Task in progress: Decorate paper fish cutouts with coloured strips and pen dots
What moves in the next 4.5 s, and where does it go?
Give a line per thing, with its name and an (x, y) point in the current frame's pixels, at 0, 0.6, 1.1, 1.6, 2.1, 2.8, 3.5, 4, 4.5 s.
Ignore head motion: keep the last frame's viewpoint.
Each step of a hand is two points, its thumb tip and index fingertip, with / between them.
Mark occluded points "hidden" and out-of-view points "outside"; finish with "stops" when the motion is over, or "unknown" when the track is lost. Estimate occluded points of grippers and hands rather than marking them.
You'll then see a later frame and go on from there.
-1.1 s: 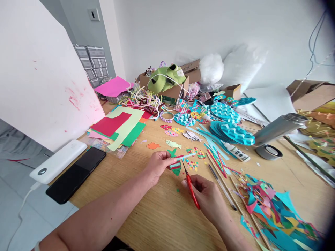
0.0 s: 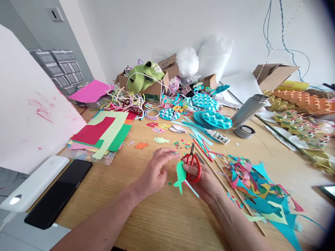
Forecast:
red-handled scissors: (192, 163) (200, 160) (174, 176) stops
green striped paper fish: (181, 176) (172, 168) (161, 153) (161, 155) stops
light blue paper strip: (192, 188) (182, 174) (173, 145) (172, 147) (171, 149) stops
left hand: (168, 168)/(182, 159) (175, 168)/(172, 169) (163, 154)/(159, 152) (165, 157)/(162, 154) (166, 158)/(163, 156) stops
right hand: (184, 165)/(183, 162) (191, 159)/(191, 158) (167, 173)/(170, 183) (166, 175)/(169, 186) stops

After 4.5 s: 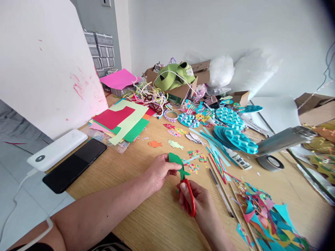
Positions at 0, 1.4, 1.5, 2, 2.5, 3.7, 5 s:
red-handled scissors: (187, 188) (189, 188) (189, 188) (189, 189) (190, 187) (206, 184) (212, 184)
green striped paper fish: (177, 162) (177, 163) (177, 162) (177, 162) (177, 162) (186, 179) (184, 172)
light blue paper strip: (191, 160) (191, 162) (191, 162) (189, 162) (176, 181) stops
left hand: (184, 168)/(178, 163) (184, 168)/(178, 162) (184, 168)/(178, 162) (184, 169)/(178, 162) (185, 168)/(180, 163) (190, 188)/(196, 172) (192, 177)/(186, 174)
right hand: (180, 182)/(180, 195) (180, 184)/(182, 196) (180, 184)/(182, 197) (180, 183)/(181, 195) (184, 181)/(180, 192) (194, 183)/(193, 179) (196, 180)/(201, 177)

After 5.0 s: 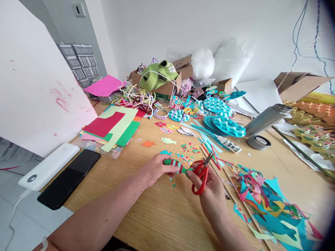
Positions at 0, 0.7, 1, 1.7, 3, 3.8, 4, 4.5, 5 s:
red-handled scissors: (203, 172) (198, 173) (185, 178) (183, 177) stops
green striped paper fish: (176, 166) (172, 162) (168, 156) stops
left hand: (183, 169)/(179, 167) (181, 164)/(177, 165) (175, 157)/(172, 160) (176, 158)/(173, 160) stops
right hand: (187, 170)/(193, 167) (185, 170)/(188, 167) (180, 176)/(184, 179) (178, 177)/(182, 179) (179, 175)/(184, 179) (182, 175)/(186, 181) stops

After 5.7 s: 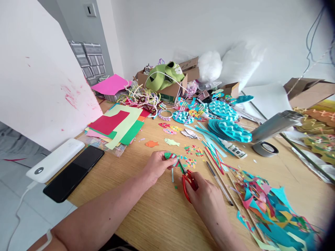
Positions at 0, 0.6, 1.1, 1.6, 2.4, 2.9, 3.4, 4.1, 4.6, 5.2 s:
red-handled scissors: (186, 178) (186, 179) (186, 179) (186, 179) (186, 178) (186, 178) (187, 178) (195, 178) (189, 181) (186, 179)
green striped paper fish: (173, 158) (173, 158) (173, 158) (173, 158) (173, 159) (173, 159) (173, 159) (179, 169) (175, 163) (175, 163)
left hand: (181, 159)/(177, 162) (181, 159)/(177, 162) (180, 159)/(177, 163) (181, 160)/(177, 164) (179, 161)/(175, 164) (179, 161)/(174, 165) (179, 161)/(175, 163) (186, 170)/(182, 171) (180, 160)/(178, 165) (179, 160)/(176, 165)
right hand: (184, 177)/(189, 185) (184, 178)/(189, 186) (185, 177)/(189, 185) (185, 177)/(189, 185) (183, 178)/(188, 185) (184, 178)/(189, 186) (183, 177)/(189, 187) (184, 176)/(190, 173) (183, 178)/(189, 183) (180, 178)/(188, 187)

